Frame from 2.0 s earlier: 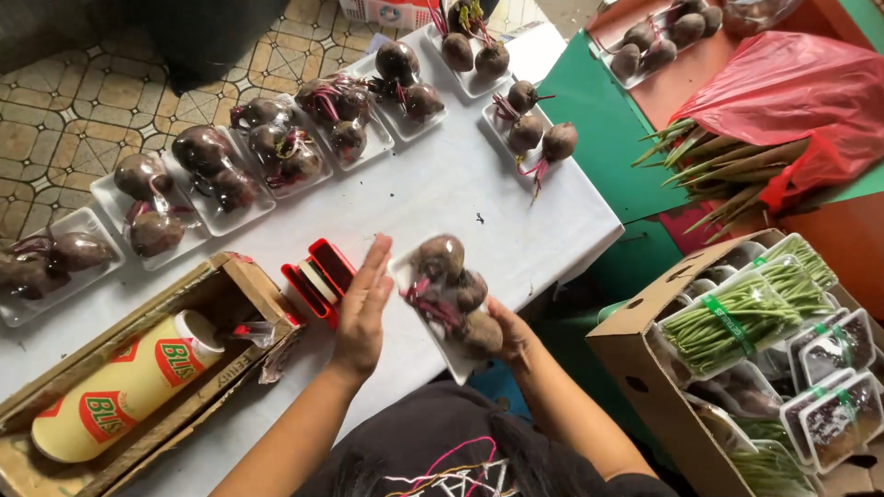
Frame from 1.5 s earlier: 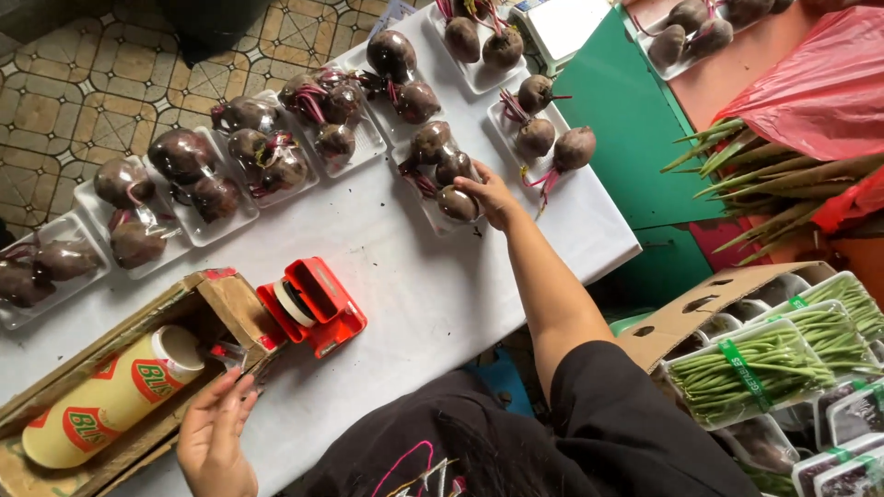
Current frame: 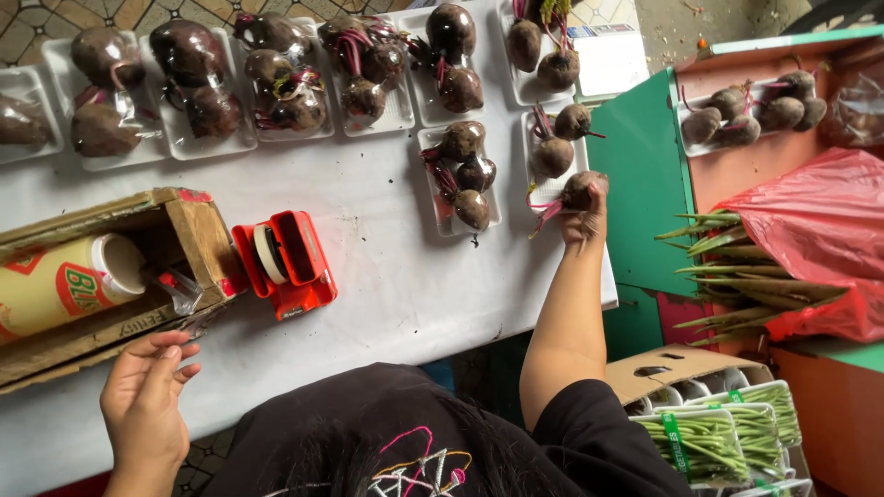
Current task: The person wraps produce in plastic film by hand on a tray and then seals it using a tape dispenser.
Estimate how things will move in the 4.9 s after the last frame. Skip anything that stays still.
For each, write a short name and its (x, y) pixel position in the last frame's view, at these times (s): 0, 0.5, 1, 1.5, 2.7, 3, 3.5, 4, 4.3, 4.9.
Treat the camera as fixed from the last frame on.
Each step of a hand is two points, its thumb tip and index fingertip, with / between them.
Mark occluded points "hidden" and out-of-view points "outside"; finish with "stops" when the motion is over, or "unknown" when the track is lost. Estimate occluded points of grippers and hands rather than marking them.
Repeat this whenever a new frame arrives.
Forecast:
white foam tray with three beets: (557, 166) (584, 215) (414, 358) (253, 398) (225, 422) (239, 411) (237, 409) stops
beet with long pink stems: (584, 192) (609, 253) (460, 383) (300, 417) (296, 428) (298, 438) (296, 438) (287, 417) stops
round beet with dark stems: (551, 157) (595, 210) (433, 361) (257, 395) (228, 416) (245, 409) (252, 421) (245, 427) (242, 425) (240, 423)
left hand: (173, 349)/(175, 341) (173, 353)/(171, 341) outside (189, 455)/(186, 430) (221, 431)/(213, 398) (236, 421)/(240, 389) (236, 432)/(243, 413) (226, 452)/(234, 426) (223, 450)/(231, 425) (240, 436)/(236, 409)
right hand: (589, 183)/(581, 176) (621, 253)/(619, 245) (478, 389)/(466, 353) (306, 419)/(314, 396) (322, 440)/(300, 409) (286, 459)/(330, 414) (284, 454)/(331, 415) (274, 437)/(317, 404) (274, 422)/(318, 391) (278, 427)/(314, 390)

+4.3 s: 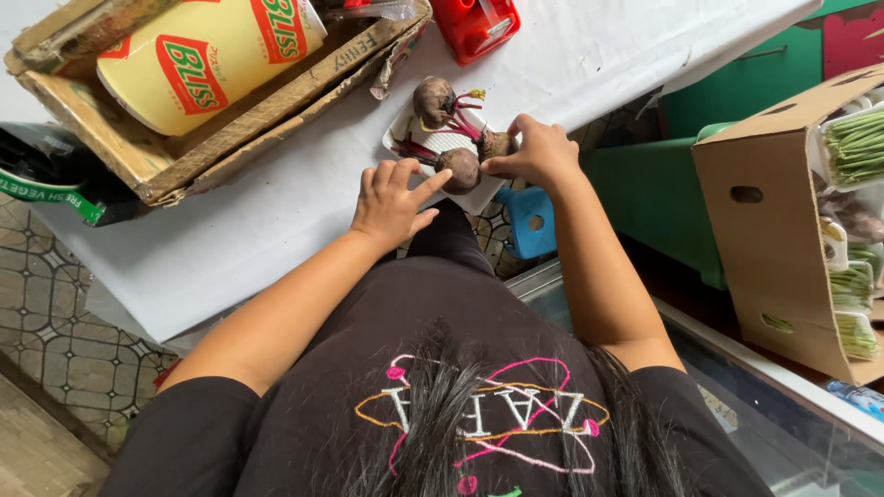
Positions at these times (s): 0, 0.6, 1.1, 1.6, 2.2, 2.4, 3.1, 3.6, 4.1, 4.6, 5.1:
white foam tray with three beets: (449, 149) (449, 149) (449, 149) (457, 150) (457, 165) (458, 185) (381, 175) (384, 162) (381, 158) (382, 165) (373, 164)
beet with long pink stems: (496, 148) (494, 151) (494, 150) (499, 157) (503, 171) (513, 192) (455, 198) (459, 187) (458, 184) (457, 191) (446, 186)
round beet with dark stems: (457, 170) (455, 167) (454, 166) (457, 168) (459, 189) (463, 208) (400, 201) (404, 189) (402, 184) (400, 191) (390, 188)
yellow Bliss plastic film roll: (210, 58) (210, 58) (210, 58) (210, 58) (210, 58) (210, 58) (210, 58) (231, 56) (238, 72) stops
left hand: (431, 211)/(447, 171) (445, 194)/(448, 154) (441, 198)/(443, 154) (396, 114)/(379, 112) (391, 147)/(400, 134) (385, 159)/(398, 145) (173, 45)/(127, 18) (132, 61)/(134, 64) (139, 29)/(156, 49) (122, 20)/(123, 77) (134, 44)/(121, 41)
right hand: (484, 166)/(512, 136) (489, 170)/(507, 137) (488, 174)/(507, 138) (518, 148)/(518, 133) (513, 165)/(511, 150) (528, 198)/(506, 161) (468, 234)/(428, 159) (472, 227)/(427, 136) (471, 219)/(426, 137) (468, 224)/(425, 145) (456, 215)/(418, 143)

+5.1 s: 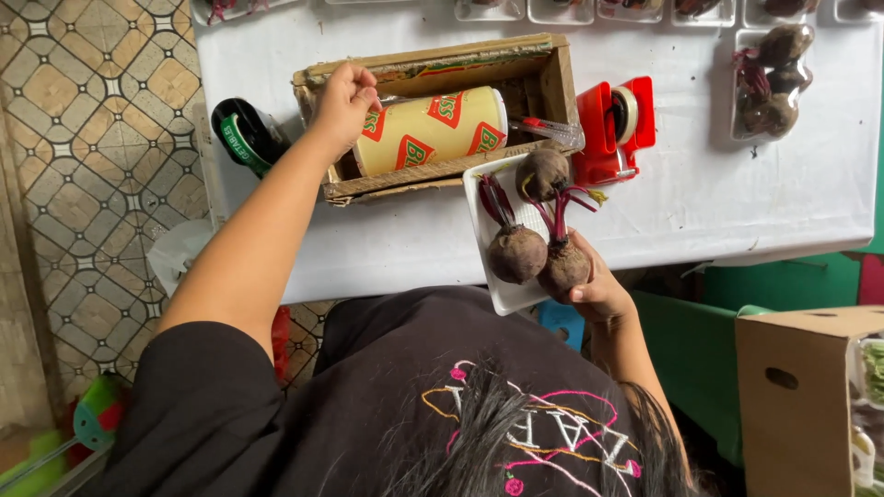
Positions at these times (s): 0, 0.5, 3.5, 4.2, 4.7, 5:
white foam tray with three beets: (522, 232) (513, 225) (434, 146) (434, 133) stops
beet with long pink stems: (564, 269) (557, 265) (471, 168) (464, 160) stops
round beet with dark stems: (517, 254) (507, 248) (419, 152) (411, 139) stops
yellow Bliss plastic film roll: (425, 131) (422, 135) (409, 109) stops
left hand: (373, 90)/(370, 87) (437, 80)/(404, 123) outside (475, 252)/(461, 247) (470, 264)/(458, 258) (451, 227)/(447, 235)
right hand: (570, 293)/(547, 229) (564, 289)/(541, 229) (466, 177)/(476, 135) (461, 162)/(475, 129) (479, 153)/(474, 126) (482, 148)/(473, 126)

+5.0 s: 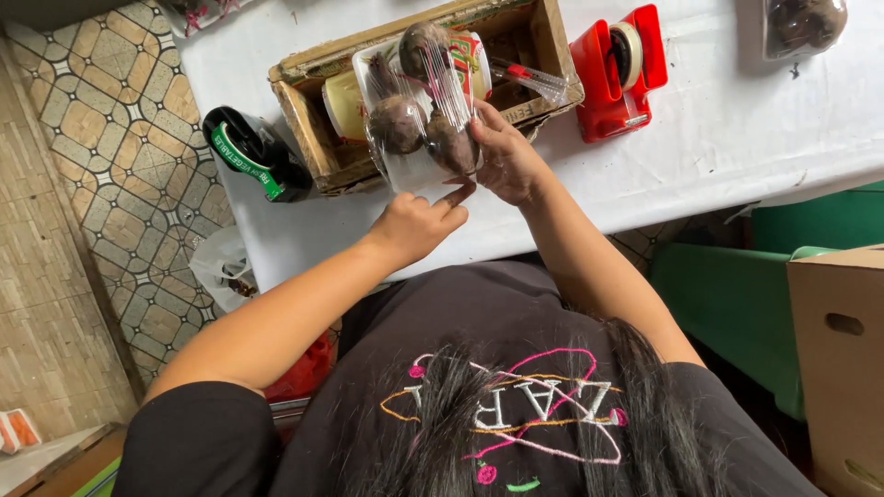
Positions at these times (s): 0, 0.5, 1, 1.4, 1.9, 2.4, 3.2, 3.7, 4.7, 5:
white foam tray with three beets: (417, 113) (414, 112) (415, 111) (418, 112) (421, 114) (418, 117) (423, 114) (421, 114) outside outside
beet with long pink stems: (453, 139) (453, 144) (453, 144) (456, 144) (456, 143) (451, 147) (459, 138) (463, 144) (410, 4) outside
round beet with dark stems: (396, 124) (400, 126) (399, 124) (402, 126) (401, 122) (399, 125) (402, 122) (405, 127) outside outside
left hand: (452, 207)/(449, 217) (431, 195)/(446, 202) (441, 189)/(442, 205) (381, 217)/(389, 211) (381, 200)/(385, 201) (373, 199)/(381, 196) (394, 173)/(400, 193) (424, 178)/(418, 158) outside outside
right hand: (472, 120)/(462, 97) (500, 125)/(475, 127) (482, 154)/(481, 151) (486, 147)/(481, 137) (488, 150)/(486, 140) (456, 143)/(470, 106) (450, 132)/(462, 119) (452, 135)/(450, 99) (399, 3)/outside outside

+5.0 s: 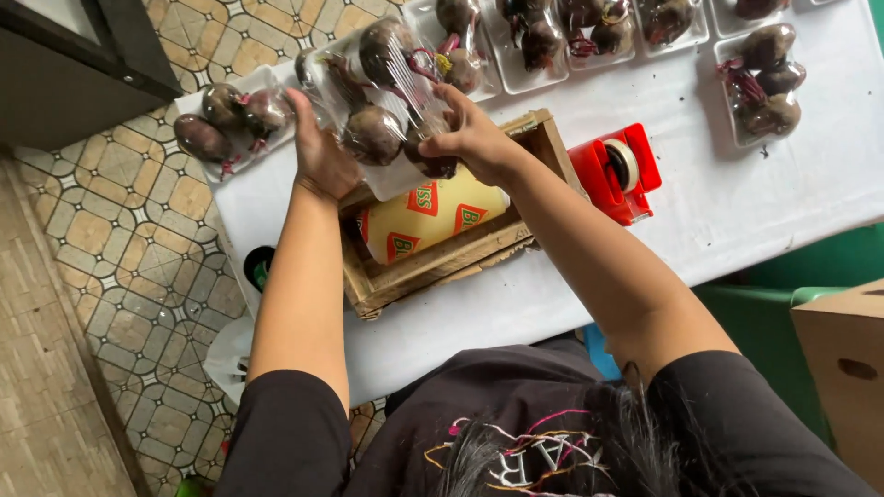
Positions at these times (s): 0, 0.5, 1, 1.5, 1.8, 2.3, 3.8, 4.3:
white foam tray with three beets: (380, 110) (364, 85) (371, 89) (379, 106) (390, 128) (431, 167) (432, 162) (432, 160)
beet with long pink stems: (431, 148) (411, 120) (410, 117) (409, 120) (416, 130) (462, 194) (461, 187) (459, 184)
round beet with dark stems: (373, 134) (356, 118) (354, 112) (353, 116) (364, 131) (412, 178) (411, 168) (412, 166)
worn wooden dispenser box: (453, 214) (453, 214) (453, 214) (453, 214) (453, 208) (475, 269) stops
red and clear utility knife: hidden hidden (511, 163) (489, 234) (459, 264) (482, 326) (422, 241) (587, 214)
left hand: (290, 91)/(367, 75) (329, 105)/(359, 92) (320, 73)/(348, 67) (316, 78)/(355, 70) (332, 120)/(368, 117) (380, 134)/(416, 135) (399, 129)/(422, 138) (398, 128)/(420, 137)
right hand: (426, 146)/(428, 90) (406, 117)/(398, 53) (523, 163)/(502, 143) (517, 239)/(486, 214) (491, 277)/(458, 251) (513, 338)/(472, 315) (464, 244)/(430, 233) (635, 214)/(596, 204)

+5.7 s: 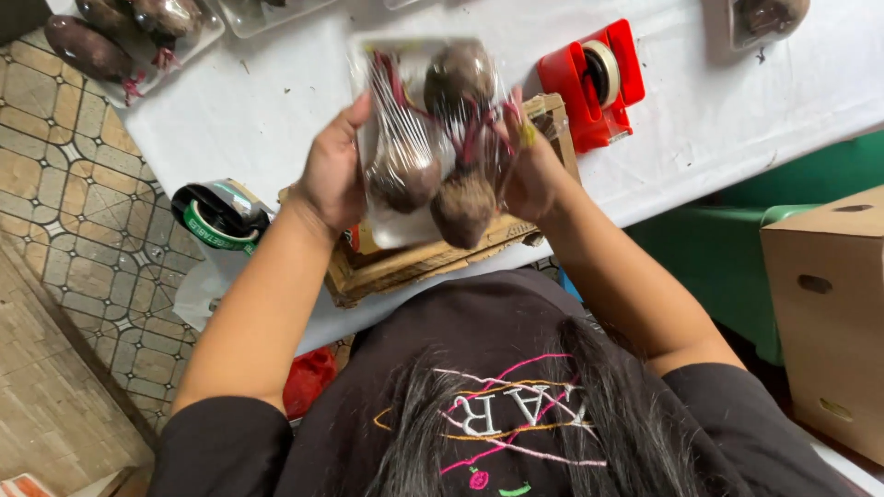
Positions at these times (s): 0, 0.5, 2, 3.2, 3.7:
white foam tray with three beets: (431, 141) (502, 217) (514, 210) stops
beet with long pink stems: (464, 208) (529, 265) (547, 234) stops
round beet with dark stems: (405, 175) (489, 234) (503, 234) (502, 228) (503, 224)
left hand: (378, 97)/(429, 105) (443, 232)/(493, 246) (472, 228)/(473, 228) (483, 210)/(478, 214) (461, 217)/(463, 218)
right hand: (524, 100)/(488, 127) (559, 177)/(541, 221) (550, 161)/(510, 190) (551, 150)/(546, 171) (559, 148)/(557, 158)

